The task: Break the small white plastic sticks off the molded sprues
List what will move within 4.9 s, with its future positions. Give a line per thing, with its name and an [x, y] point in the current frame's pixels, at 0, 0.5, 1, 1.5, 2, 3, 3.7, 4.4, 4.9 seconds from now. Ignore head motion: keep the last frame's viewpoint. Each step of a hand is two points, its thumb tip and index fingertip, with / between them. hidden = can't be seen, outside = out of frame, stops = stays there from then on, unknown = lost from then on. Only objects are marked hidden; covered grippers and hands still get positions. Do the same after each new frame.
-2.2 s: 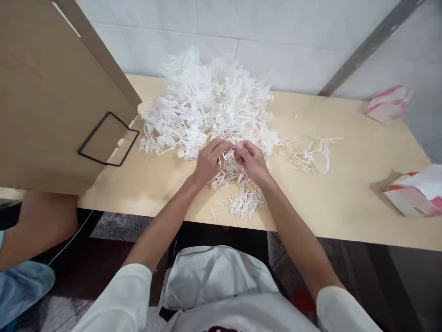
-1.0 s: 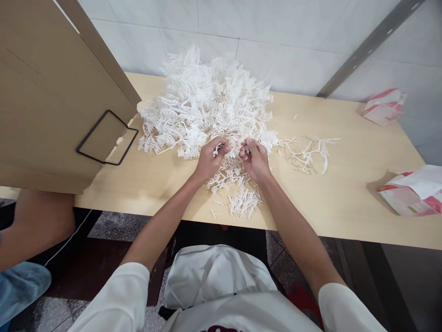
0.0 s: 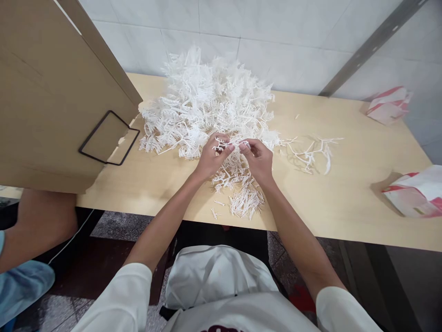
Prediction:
white branched plastic sprue: [229, 155] [229, 158] [230, 162] [229, 157] [227, 157] [227, 162] [228, 164] [232, 165] [231, 161]
left hand: [234, 146]/[230, 143] [237, 150]/[233, 149] [240, 154]/[234, 157] [235, 147]/[232, 150] [235, 148]/[232, 149] [238, 152]/[234, 155] [236, 155]/[234, 157] [237, 160]/[239, 164] [238, 150]/[235, 154]
right hand: [241, 145]/[240, 143] [237, 149]/[233, 144] [238, 149]/[237, 155] [246, 141]/[243, 150] [232, 152]/[232, 154] [234, 152]/[235, 158] [235, 155]/[234, 159] [235, 159]/[240, 165] [236, 152]/[238, 157]

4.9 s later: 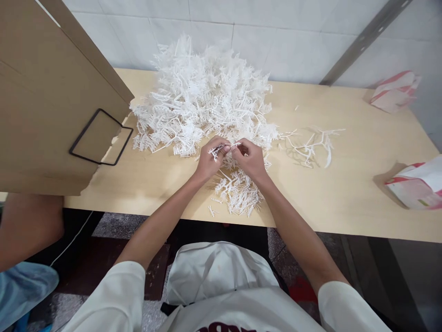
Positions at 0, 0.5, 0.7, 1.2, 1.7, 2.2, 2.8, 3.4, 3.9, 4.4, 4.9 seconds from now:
white branched plastic sprue: [227, 158] [224, 156] [224, 156] [225, 157] [227, 160] [219, 152] [222, 154] [225, 158] stops
left hand: [233, 146]/[232, 150] [231, 144]/[229, 147] [229, 143]/[229, 146] [231, 145]/[232, 146] [232, 143]/[227, 150] [223, 137]/[221, 138] [232, 143]/[230, 143] [234, 148]/[227, 153] [232, 141]/[227, 149] [233, 141]/[226, 151] [228, 138]/[225, 148]
right hand: [233, 148]/[235, 153] [230, 146]/[229, 143] [229, 146]/[230, 149] [232, 147]/[235, 148] [232, 151]/[233, 155] [233, 140]/[228, 142] [228, 147]/[232, 153] [226, 151]/[234, 158] [233, 144]/[232, 151] [227, 150]/[230, 157] [230, 145]/[231, 151]

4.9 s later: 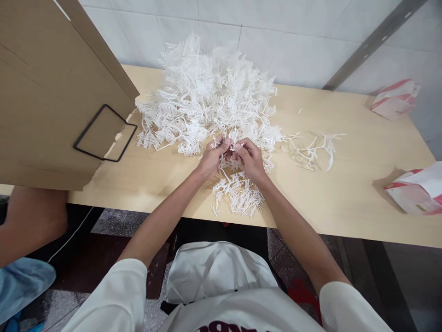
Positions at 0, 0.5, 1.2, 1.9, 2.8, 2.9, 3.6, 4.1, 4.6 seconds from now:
white branched plastic sprue: [227, 158] [227, 158] [224, 157] [218, 150] [213, 142] [214, 145] [247, 145] [242, 138] [231, 143]
left hand: [234, 137]/[230, 147] [238, 143]/[232, 148] [236, 138]/[227, 145] [224, 133]/[225, 127] [213, 125]/[208, 113] [212, 123]/[207, 114] [181, 117]/[182, 113] [217, 146]/[215, 144] [237, 142]/[234, 140]
right hand: [236, 144]/[235, 151] [232, 151]/[234, 156] [230, 150]/[228, 157] [239, 151]/[236, 148] [224, 164]/[225, 160] [226, 161]/[227, 161] [271, 127]/[267, 125] [255, 134]/[260, 127] [238, 146]/[248, 141]

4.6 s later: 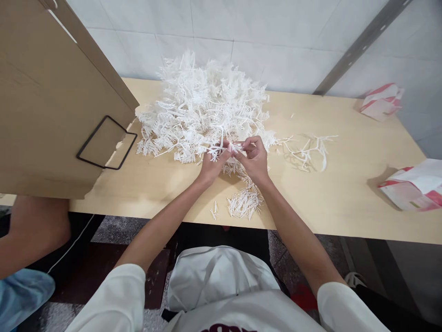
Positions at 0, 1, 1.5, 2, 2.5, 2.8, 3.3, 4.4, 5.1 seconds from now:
left hand: [232, 148]/[229, 145] [233, 151]/[231, 157] [235, 154]/[233, 161] [233, 148]/[230, 154] [229, 147]/[227, 146] [231, 154]/[230, 153] [232, 148]/[230, 151] unknown
right hand: [233, 151]/[242, 146] [233, 153]/[231, 151] [235, 157]/[235, 156] [240, 154]/[237, 154] [228, 152]/[229, 151] [230, 154]/[233, 154] [239, 155]/[238, 157] [234, 150]/[234, 155] [231, 151]/[233, 153]

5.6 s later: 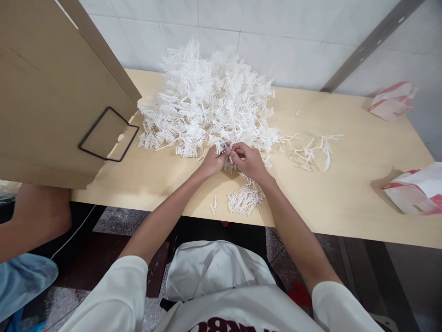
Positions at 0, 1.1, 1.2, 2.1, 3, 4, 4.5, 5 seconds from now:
right hand: [230, 153]/[232, 153] [231, 149]/[233, 151] [231, 148]/[233, 151] [231, 148]/[230, 157] [234, 146]/[233, 154] [243, 136]/[236, 138] [234, 147]/[237, 157] [232, 146]/[236, 159]

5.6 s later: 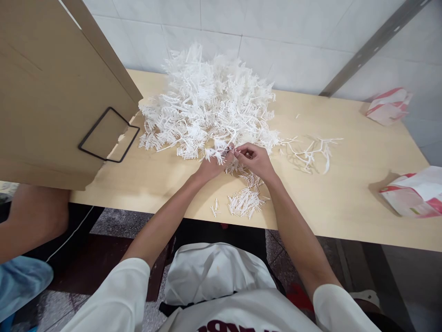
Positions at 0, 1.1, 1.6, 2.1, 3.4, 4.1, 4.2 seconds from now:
white branched plastic sprue: [221, 150] [231, 160] [222, 155] [223, 151] [219, 144] [223, 150] [225, 150]
left hand: [237, 150]/[236, 151] [234, 161]/[234, 156] [231, 158]/[233, 158] [233, 160]/[234, 159] [226, 139]/[224, 144] [232, 153]/[228, 140] [235, 151]/[230, 137]
right hand: [234, 152]/[235, 152] [235, 158]/[233, 156] [234, 159]/[233, 160] [236, 157]/[240, 162] [220, 167]/[223, 173] [225, 155]/[228, 149] [229, 151]/[230, 149]

